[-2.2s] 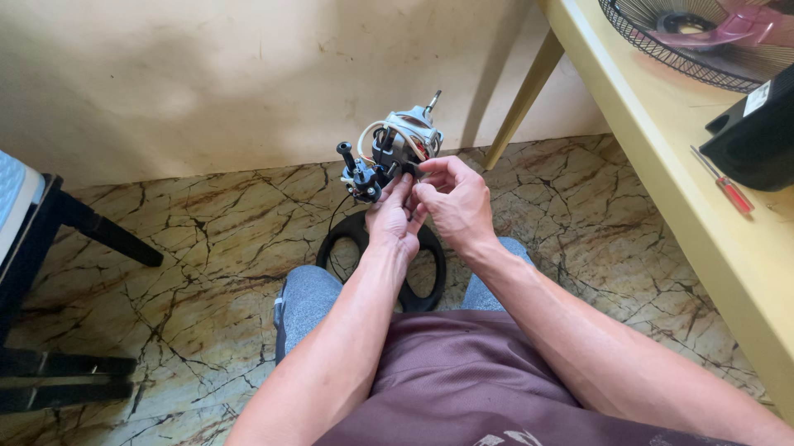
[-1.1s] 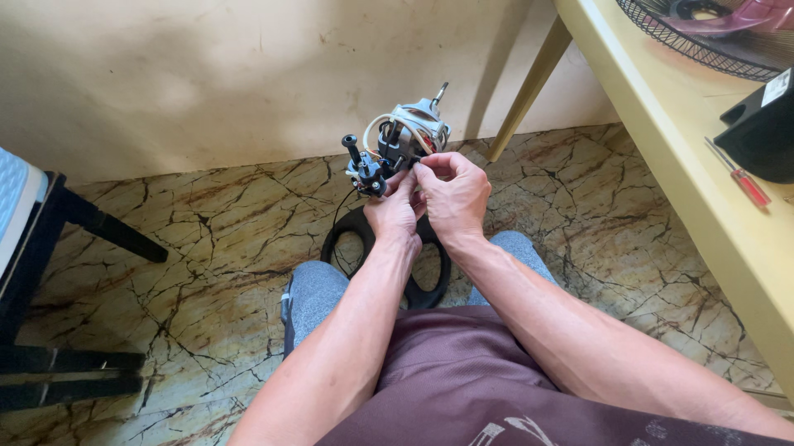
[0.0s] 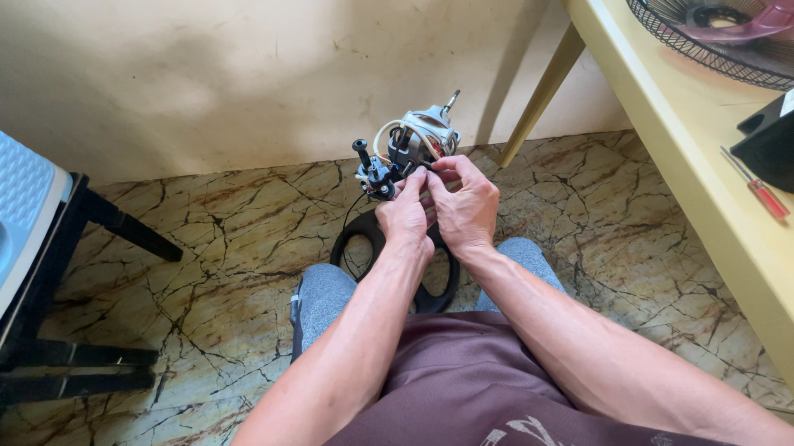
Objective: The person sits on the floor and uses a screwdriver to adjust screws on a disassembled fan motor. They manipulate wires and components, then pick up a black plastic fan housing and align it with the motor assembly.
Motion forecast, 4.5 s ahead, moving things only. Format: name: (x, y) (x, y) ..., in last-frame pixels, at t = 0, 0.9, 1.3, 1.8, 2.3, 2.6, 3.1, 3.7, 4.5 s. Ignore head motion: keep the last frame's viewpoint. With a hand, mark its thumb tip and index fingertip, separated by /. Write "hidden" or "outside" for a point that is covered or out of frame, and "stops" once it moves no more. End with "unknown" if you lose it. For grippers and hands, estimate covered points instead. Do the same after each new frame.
right hand: (429, 171)/(435, 167) (440, 183)/(443, 168) (442, 183)/(443, 168) (443, 185)/(444, 170) (445, 191)/(444, 178) stops

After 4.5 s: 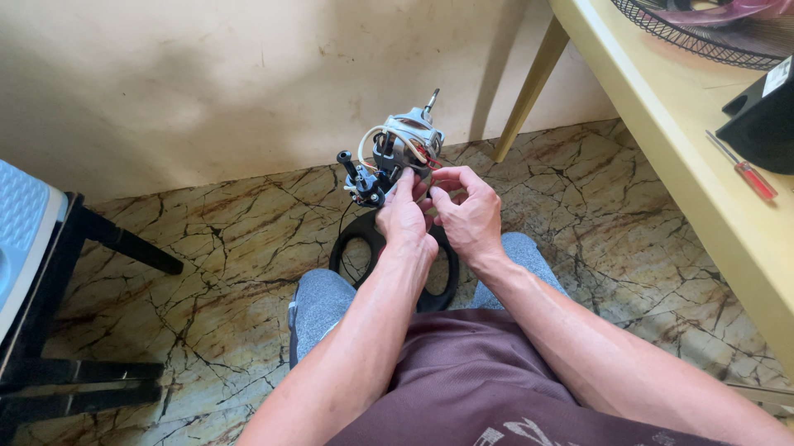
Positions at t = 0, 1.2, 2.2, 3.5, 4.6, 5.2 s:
red-handled screwdriver: (746, 171) (749, 156) (449, 195) (405, 227) (402, 217) (458, 240)
left hand: (408, 169)/(414, 178) (536, 169)/(540, 173) (436, 212)/(445, 215) (398, 223)/(411, 227) (397, 219)/(414, 229) (406, 209)/(413, 208)
right hand: (433, 188)/(434, 175) (727, 170)/(744, 152) (446, 207)/(440, 205) (415, 182)/(409, 189) (419, 180)/(411, 184) (453, 198)/(441, 204)

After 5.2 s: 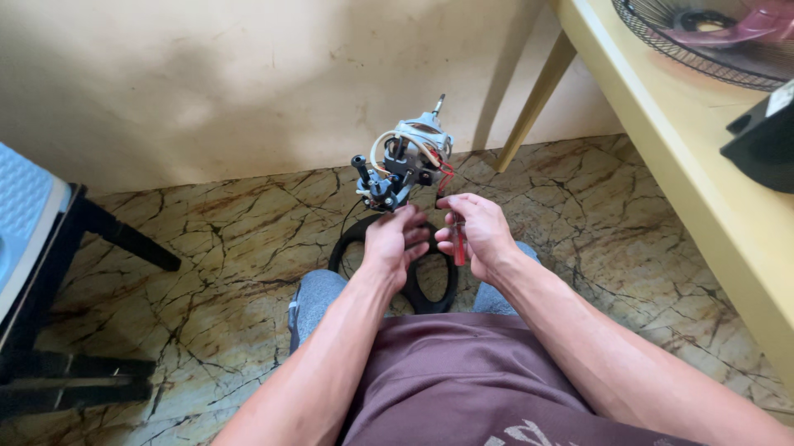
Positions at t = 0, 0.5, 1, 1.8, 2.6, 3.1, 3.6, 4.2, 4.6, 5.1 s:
red-handled screwdriver: (459, 240) (454, 231) (457, 236) (614, 209) outside outside (608, 194) (455, 197) (442, 191) (452, 197)
left hand: (407, 209)/(414, 209) (412, 179)/(413, 180) (406, 181)/(408, 186) (520, 202)/(523, 204) (621, 191)/(627, 194) (579, 201)/(586, 203) (495, 201)/(500, 201) (405, 204)/(408, 197) (420, 207)/(416, 202) (407, 204)/(401, 204)
right hand: (454, 200)/(443, 205) (427, 195)/(428, 190) (431, 196)/(429, 203) (589, 207)/(589, 206) (775, 205)/(793, 205) outside (577, 200)/(580, 201) (436, 200)/(436, 202) (424, 195)/(425, 196) (420, 202)/(440, 182)

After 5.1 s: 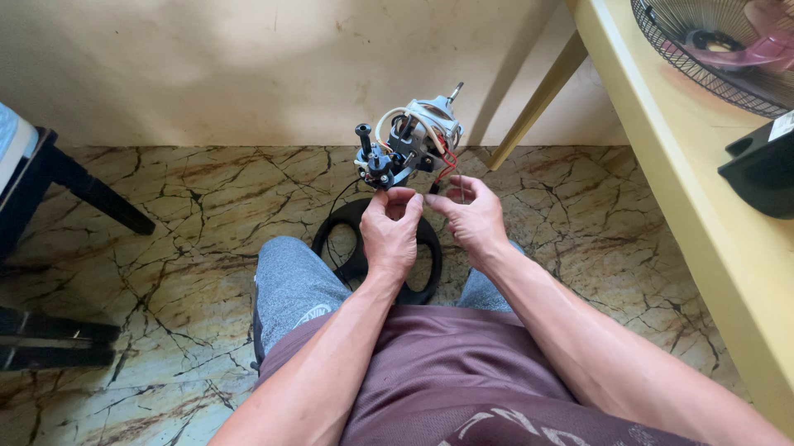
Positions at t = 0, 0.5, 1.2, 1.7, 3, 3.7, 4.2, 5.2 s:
red-handled screwdriver: (463, 195) (467, 232) (466, 224) (458, 228) (450, 225) (449, 227) (457, 227) (460, 224)
left hand: (418, 196)/(411, 195) (422, 197)/(415, 195) (429, 181)/(425, 177) (426, 176)/(422, 172) (421, 174)/(421, 170) (420, 175)/(419, 170) (430, 173)/(428, 172) (428, 174)/(428, 172)
right hand: (431, 196)/(451, 178) (444, 196)/(447, 193) (446, 172)/(449, 187) (440, 175)/(442, 185) (434, 174)/(436, 182) (434, 177)/(435, 182) (450, 175)/(442, 185) (448, 178)/(447, 186)

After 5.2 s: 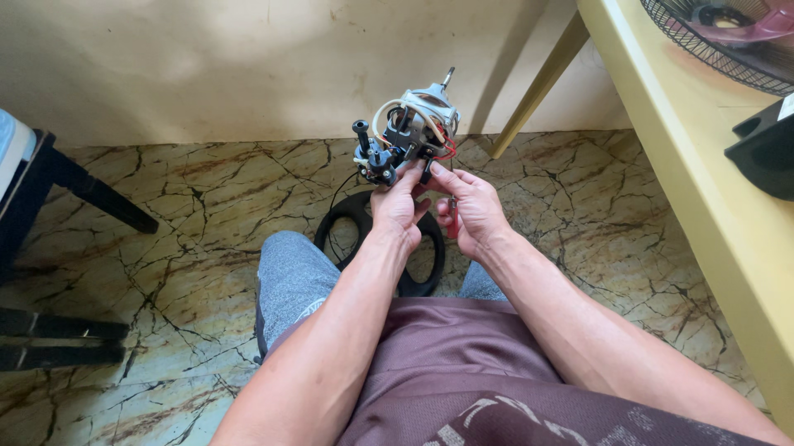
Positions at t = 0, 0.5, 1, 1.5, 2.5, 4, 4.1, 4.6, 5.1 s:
red-handled screwdriver: (453, 213) (460, 217) (466, 214) (458, 218) (455, 181) (445, 179) (447, 181) (454, 184) (454, 182)
left hand: (420, 164)/(419, 162) (428, 165)/(425, 166) (431, 165)/(430, 165) (422, 167)/(422, 165) (416, 172)/(415, 171) (395, 169)/(401, 173) (397, 169)/(404, 174) (410, 172)/(412, 172) (414, 170)/(412, 165)
right hand: (439, 166)/(438, 174) (446, 169)/(445, 178) (452, 168)/(452, 175) (439, 173)/(436, 174) (428, 180)/(437, 177) (413, 173)/(421, 174) (414, 175)/(422, 176) (424, 181)/(431, 178) (427, 180)/(433, 176)

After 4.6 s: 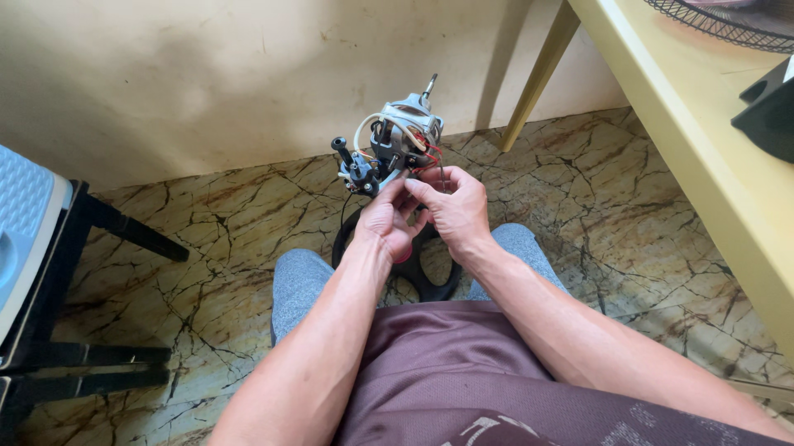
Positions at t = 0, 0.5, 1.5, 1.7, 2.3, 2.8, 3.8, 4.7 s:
red-handled screwdriver: (443, 181) (442, 179) (450, 208) (452, 209) (452, 210) (455, 209) (450, 213) (461, 214)
left hand: (402, 174)/(405, 174) (405, 172)/(405, 167) (414, 170)/(415, 175) (417, 171)/(416, 173) (415, 169)/(414, 174) (420, 169)/(421, 174) stops
right hand: (412, 182)/(420, 178) (414, 181)/(422, 175) (425, 177)/(427, 171) (427, 176)/(429, 170) (426, 176)/(431, 171) (433, 175)/(434, 169) (425, 176)/(426, 169) (435, 176)/(438, 171)

